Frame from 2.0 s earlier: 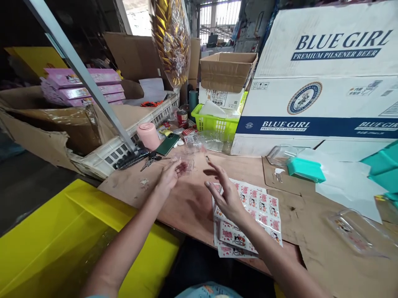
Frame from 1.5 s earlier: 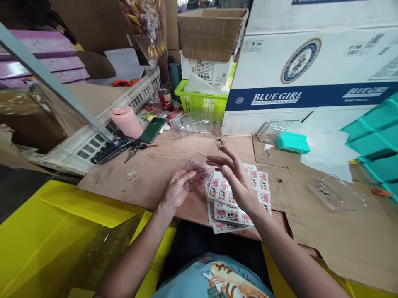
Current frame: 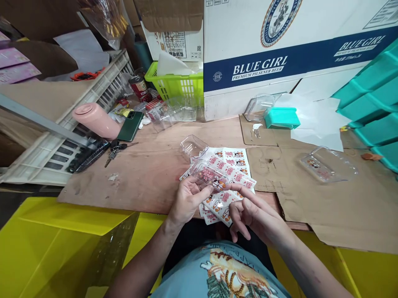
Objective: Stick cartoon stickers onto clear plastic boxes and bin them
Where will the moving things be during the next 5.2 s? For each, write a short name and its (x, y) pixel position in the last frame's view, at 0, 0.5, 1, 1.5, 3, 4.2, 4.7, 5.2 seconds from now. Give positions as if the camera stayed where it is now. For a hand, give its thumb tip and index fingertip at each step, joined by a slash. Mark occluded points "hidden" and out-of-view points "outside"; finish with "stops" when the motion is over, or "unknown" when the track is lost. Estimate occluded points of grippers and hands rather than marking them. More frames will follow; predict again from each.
clear plastic box: (208, 176) (208, 178) (210, 177) (208, 177) (201, 175) (327, 198) stops
cartoon sticker sheet: (223, 184) (223, 184) (223, 184) (223, 184) (223, 184) (222, 195) (225, 175) (236, 186)
cartoon sticker: (213, 180) (213, 181) (214, 180) (212, 181) (207, 175) (329, 205) stops
left hand: (216, 186)/(217, 176) (217, 186)/(217, 177) (216, 187)/(217, 177) (215, 186)/(216, 176) (211, 177)/(212, 177) (201, 177)/(194, 169) (221, 173)/(222, 170) (218, 173)/(220, 172)
right hand: (243, 200)/(225, 188) (242, 199)/(224, 189) (239, 197)/(223, 185) (238, 195)/(222, 184) (226, 201)/(234, 173) (223, 162)/(220, 155) (226, 168)/(222, 166) (244, 151)/(242, 157)

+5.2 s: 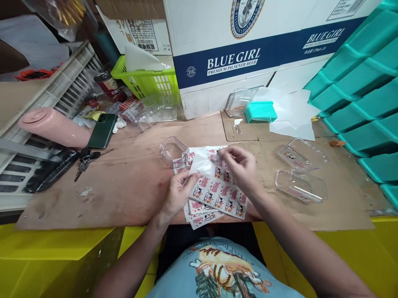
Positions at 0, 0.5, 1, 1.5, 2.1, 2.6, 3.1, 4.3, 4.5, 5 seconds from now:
clear plastic box: (173, 151) (173, 151) (173, 151) (161, 148) (203, 181) (202, 177) (202, 178) (207, 176) (209, 177) (228, 184)
cartoon sticker sheet: (219, 186) (218, 199) (215, 197) (221, 203) stops
cartoon sticker: (215, 157) (202, 163) (220, 169) (223, 173) (216, 179) (209, 177) (208, 177) (205, 176) (205, 175) (220, 179)
left hand: (199, 176)/(202, 174) (184, 155)/(215, 157) (212, 196)/(205, 167) (168, 142)/(173, 146) (204, 179)/(202, 167) (212, 185)/(210, 177) (211, 185)/(209, 175) (199, 176)/(201, 179) (201, 178)/(203, 182) (210, 184)/(213, 183)
right hand: (222, 151)/(221, 158) (209, 184)/(206, 163) (236, 166)/(235, 168) (231, 182)/(225, 178) (232, 185)/(230, 180) (222, 184)/(221, 181) (220, 182)/(219, 181) (216, 176)/(214, 181) (216, 177)/(214, 179) (218, 178)/(228, 154)

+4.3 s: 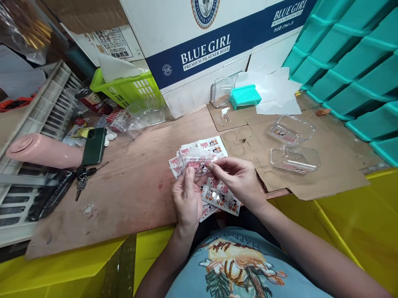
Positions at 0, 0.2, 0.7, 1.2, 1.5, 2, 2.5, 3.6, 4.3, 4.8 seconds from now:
clear plastic box: (197, 165) (197, 165) (207, 162) (258, 142) (301, 126) (293, 124) (286, 122) stops
cartoon sticker sheet: (219, 190) (219, 190) (219, 190) (219, 190) (219, 182) (215, 170) (216, 183) (142, 171) stops
cartoon sticker: (199, 167) (200, 167) (213, 167) (265, 144) hidden hidden hidden hidden hidden hidden
cartoon sticker: hidden hidden hidden hidden hidden hidden hidden (207, 153) (238, 111) (229, 114)
left hand: (194, 168)/(197, 171) (196, 170)/(199, 173) (203, 172)/(207, 172) (200, 163)/(212, 159) (204, 170)/(195, 151) (207, 153)/(203, 154) (202, 159)/(199, 156) (188, 145)/(222, 148) (155, 138)/(143, 121) (143, 152)/(121, 132)
right hand: (209, 165)/(209, 170) (210, 166)/(210, 169) (212, 166)/(217, 142) (282, 152)/(283, 132) (308, 133)/(320, 112) (258, 145)/(259, 122) (211, 150)/(206, 144) (215, 165)/(211, 157) (245, 131)/(242, 113) (235, 145)/(235, 119)

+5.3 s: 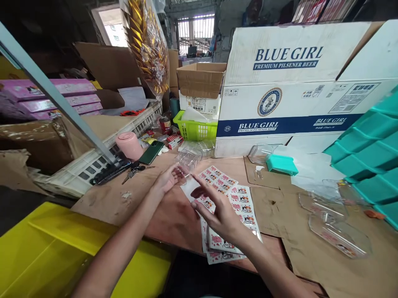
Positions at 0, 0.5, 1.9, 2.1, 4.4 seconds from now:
clear plastic box: (185, 164) (212, 207) (224, 212) (224, 211) (357, 211)
cartoon sticker: (188, 172) (233, 170) (234, 212) (234, 212) (359, 211)
left hand: (176, 165)/(179, 169) (205, 192)/(216, 197) (216, 196)/(226, 197) (216, 196)/(226, 197) unknown
right hand: (198, 204)/(197, 176) (226, 228)/(240, 175) (268, 248)/(243, 217) (266, 246)/(242, 216) (248, 208)/(246, 193)

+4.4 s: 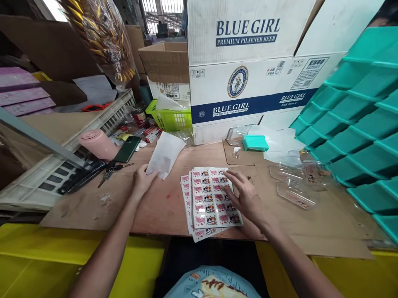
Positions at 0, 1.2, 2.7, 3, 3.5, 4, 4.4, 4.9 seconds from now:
cartoon sticker sheet: (215, 197) (209, 193) (212, 196) (211, 197) (211, 197) (209, 202) (204, 210) (206, 208)
cartoon sticker: hidden hidden hidden hidden hidden (207, 174) (214, 176) (216, 175)
right hand: (225, 187)/(222, 174) (210, 184)/(204, 177) (205, 187)/(200, 185) (205, 187)/(199, 184) (205, 189)/(199, 186) (213, 176)/(213, 180) (219, 176)/(217, 176) (224, 174)/(225, 177)

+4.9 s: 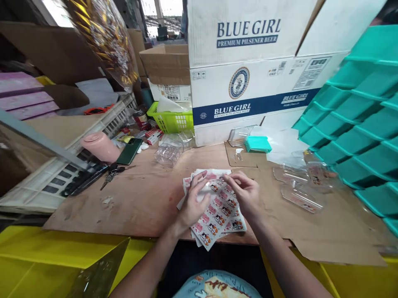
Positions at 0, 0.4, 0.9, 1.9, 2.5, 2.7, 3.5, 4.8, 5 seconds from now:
clear plastic box: (168, 154) (167, 151) (171, 159) (202, 189) (209, 190) stops
cartoon sticker sheet: (208, 211) (173, 194) stops
cartoon sticker: (218, 176) (204, 172) (185, 159) (226, 154) (213, 192) (213, 192) (210, 192) stops
left hand: (206, 191)/(205, 175) (169, 151)/(169, 156) (177, 172)/(179, 171) (200, 182)/(205, 182) (211, 195)/(210, 190) (210, 196)/(212, 190) (210, 197)/(211, 190) (204, 191)/(205, 191) (206, 191)/(206, 192)
right hand: (227, 176)/(227, 179) (214, 186)/(211, 174) (187, 174)/(189, 160) (214, 192)/(228, 164) (228, 222)/(220, 196) (226, 222)/(218, 196) (223, 218)/(216, 196) (218, 212)/(214, 195) (219, 214)/(215, 194)

